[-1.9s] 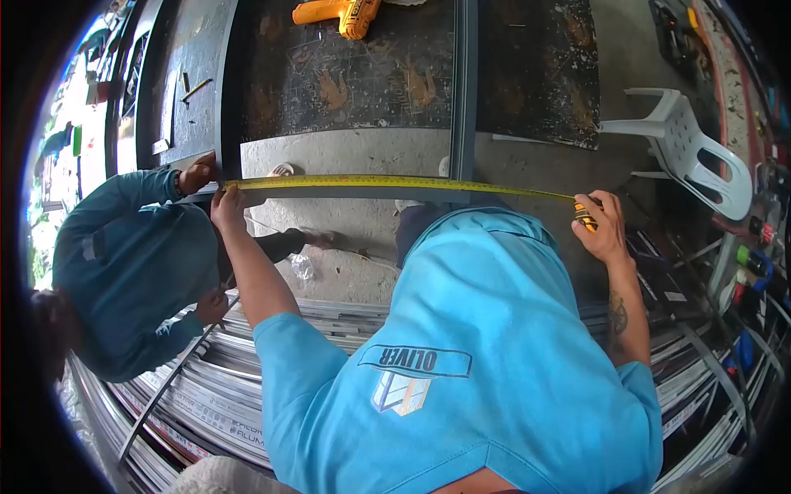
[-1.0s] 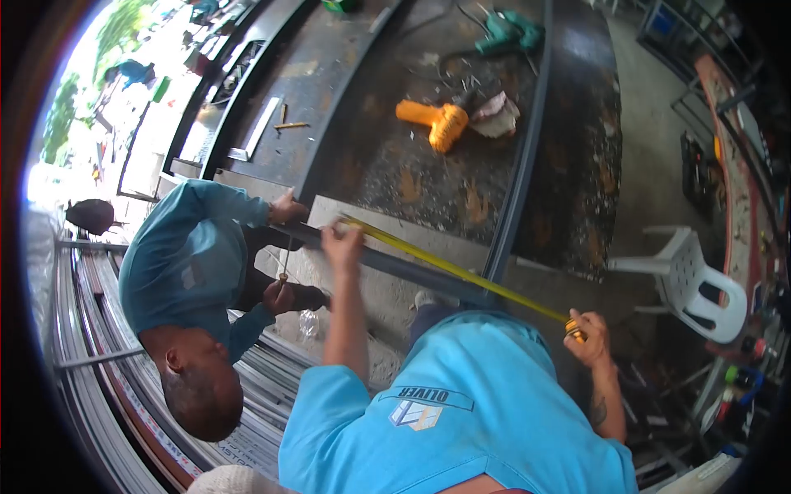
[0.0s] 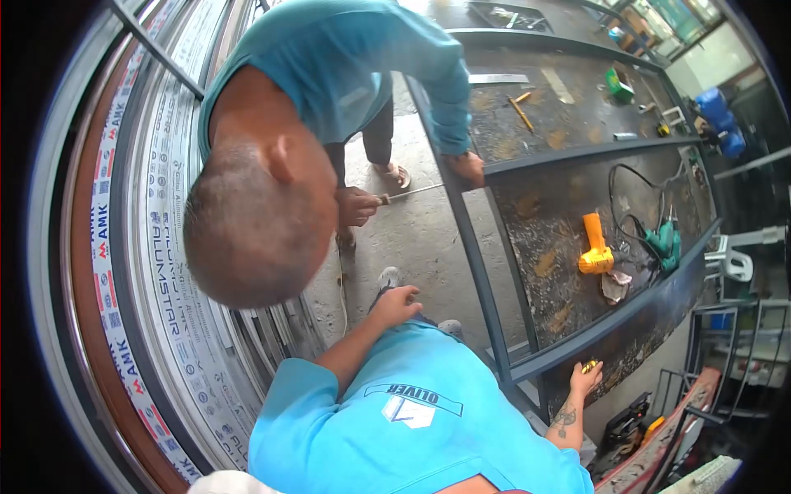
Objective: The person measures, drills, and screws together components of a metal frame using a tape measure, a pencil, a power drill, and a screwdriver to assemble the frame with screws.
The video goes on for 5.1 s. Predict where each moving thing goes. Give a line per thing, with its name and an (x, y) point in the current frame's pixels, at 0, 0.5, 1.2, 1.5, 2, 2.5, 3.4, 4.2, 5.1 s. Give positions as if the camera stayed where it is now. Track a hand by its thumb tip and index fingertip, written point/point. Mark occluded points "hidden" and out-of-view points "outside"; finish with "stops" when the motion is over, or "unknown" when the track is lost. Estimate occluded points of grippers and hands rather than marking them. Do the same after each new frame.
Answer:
green corded drill with white label: (670, 245) (670, 245) (670, 245) (675, 249) (704, 240) hidden hidden (533, 350) (557, 241)
left hand: (421, 306)/(419, 292) (414, 253)/(412, 242) (456, 231)/(449, 229) (476, 232)/(465, 236) (437, 244)/(425, 247) (501, 206)/(479, 208) (468, 291)/(466, 284) (379, 246)/(379, 239) (345, 238)/(340, 243)
right hand: (579, 363)/(602, 358) (556, 336)/(573, 329) (659, 263)/(663, 271) (665, 259)/(662, 270) (702, 261)/(695, 263) (772, 298)/(767, 281) outside (491, 370)/(537, 357) (557, 249)/(565, 242)

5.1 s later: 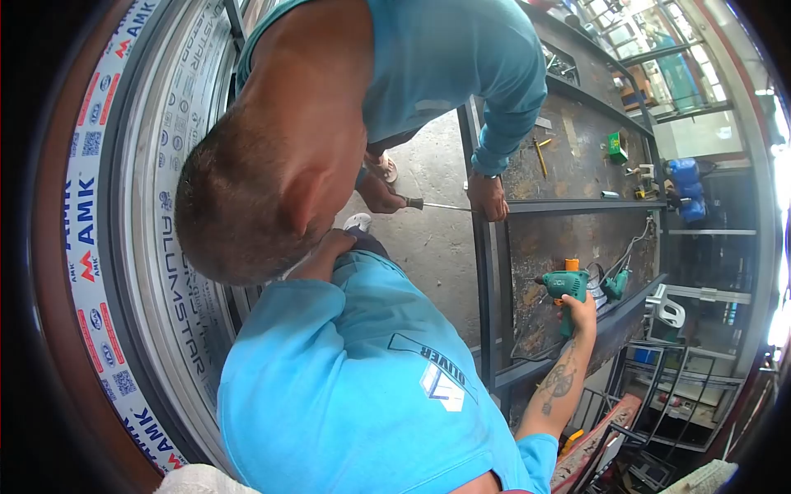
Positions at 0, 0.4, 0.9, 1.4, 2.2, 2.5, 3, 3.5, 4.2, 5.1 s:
green corded drill with white label: (566, 289) (570, 274) (569, 291) (562, 285) (560, 290) (559, 290) (560, 293) (571, 296) (570, 292) (549, 322)
left hand: (357, 239)/(346, 241) (357, 241)/(348, 241) (356, 266)/(351, 266) (349, 335)/(344, 334) (348, 342)/(345, 342) (354, 336)/(350, 337) (353, 327)/(348, 328) (352, 300)/(344, 301) (391, 204)/(399, 201) unknown
right hand: (566, 296)/(571, 290) (574, 283)/(577, 276) (570, 306)/(577, 291) (567, 302)/(569, 286) (563, 308)/(565, 291) (563, 306)/(565, 290) (565, 310)/(570, 288) (569, 311)/(580, 287) (558, 307)/(572, 290) (532, 340)/(558, 315)

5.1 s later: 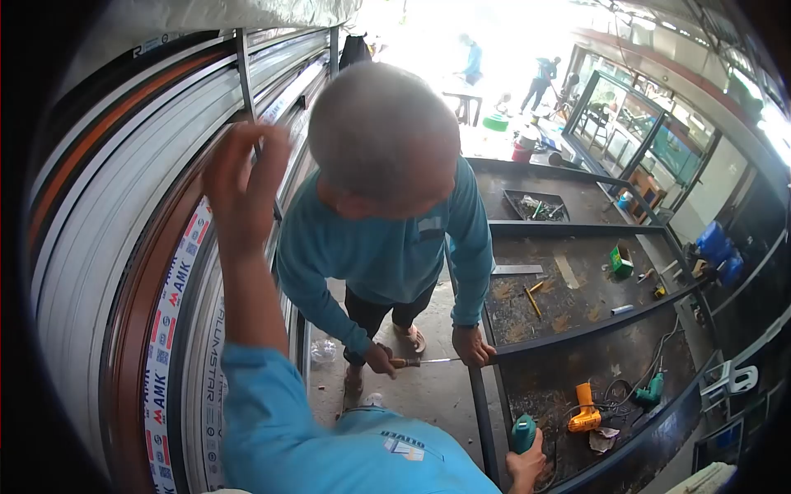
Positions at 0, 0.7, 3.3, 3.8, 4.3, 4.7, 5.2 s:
green corded drill with white label: (523, 435) (536, 412) hidden (515, 485) (510, 481) (507, 470) (501, 467)
left hand: (290, 151)/(289, 142) (418, 2)/(409, 17) unknown
right hand: (512, 456)/(541, 430) (515, 453)/(556, 416) unknown

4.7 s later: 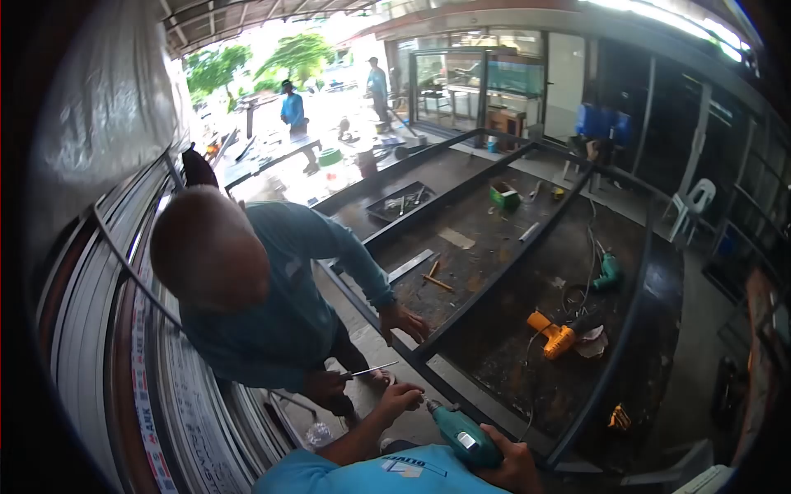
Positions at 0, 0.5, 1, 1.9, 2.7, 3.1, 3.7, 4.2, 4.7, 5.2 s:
green corded drill with white label: (466, 437) (459, 438) (463, 440) (458, 441) (453, 446) (449, 447) (453, 440) (462, 433) stops
left hand: (417, 391)/(422, 391) (416, 398)/(421, 397) (423, 407)/(425, 401) (414, 402)/(420, 404) (410, 406)/(414, 409) (408, 407)/(408, 411) (409, 404)/(414, 404) (418, 396)/(422, 397) stops
right hand: (470, 466)/(484, 425) (465, 467)/(479, 425) (466, 469)/(480, 427) (461, 470)/(475, 429) (459, 473)/(471, 433) (456, 475)/(467, 435) (458, 468)/(470, 428) (465, 464)/(479, 422) stops

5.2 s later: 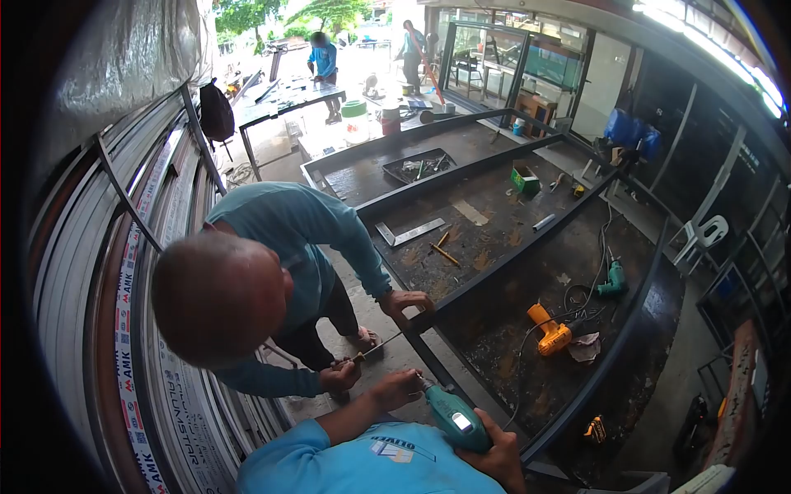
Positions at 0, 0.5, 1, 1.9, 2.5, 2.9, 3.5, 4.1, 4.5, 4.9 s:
green corded drill with white label: (457, 419) (462, 417) (461, 415) (457, 418) (462, 422) (471, 428) (478, 433) (477, 427) (462, 419) (468, 398)
left hand: (411, 371)/(420, 373) (415, 369)/(424, 372) (419, 370)/(428, 374) (417, 366)/(421, 373) (417, 375)/(423, 372) (423, 374)/(429, 370) (428, 378)/(435, 377) (421, 376)/(427, 376) (408, 381)/(413, 371) (395, 381)/(393, 374)
right hand: (454, 450)/(475, 410) (457, 449)/(480, 408) (458, 448)/(480, 408) (452, 450)/(476, 410) (461, 450)/(483, 409) (468, 455)/(486, 415) (472, 459)/(495, 417) (469, 459)/(490, 417) (461, 450)/(481, 408) (468, 422)/(488, 386)

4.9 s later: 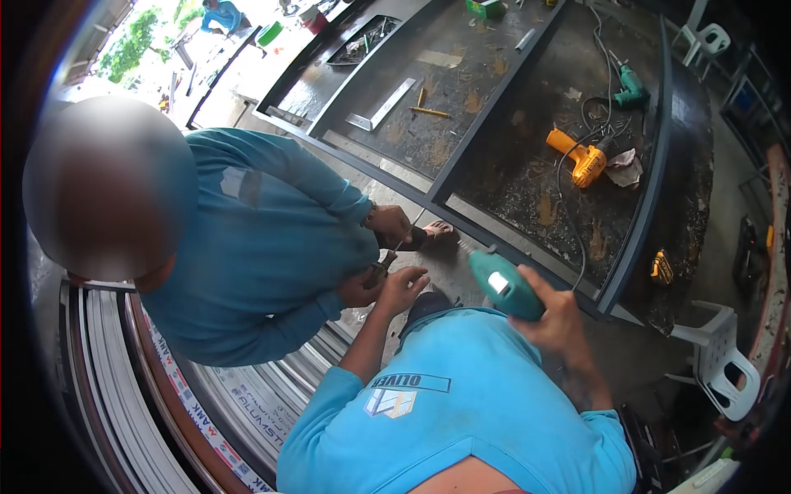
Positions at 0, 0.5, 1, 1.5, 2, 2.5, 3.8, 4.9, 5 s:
green corded drill with white label: (504, 285) (538, 192) (531, 170) (533, 180) (525, 173) (512, 177) (530, 187) hidden hidden
left hand: (428, 278)/(425, 270) (427, 266)/(429, 261) (450, 226)/(456, 212) unknown
right hand: (515, 316)/(524, 263) (533, 210)/(559, 179) (531, 196)/(547, 166) (550, 202)/(552, 180) (536, 200)/(539, 169) (527, 197)/(528, 171) (542, 212)/(548, 180) (549, 212)/(552, 202) (547, 211)/(549, 198)

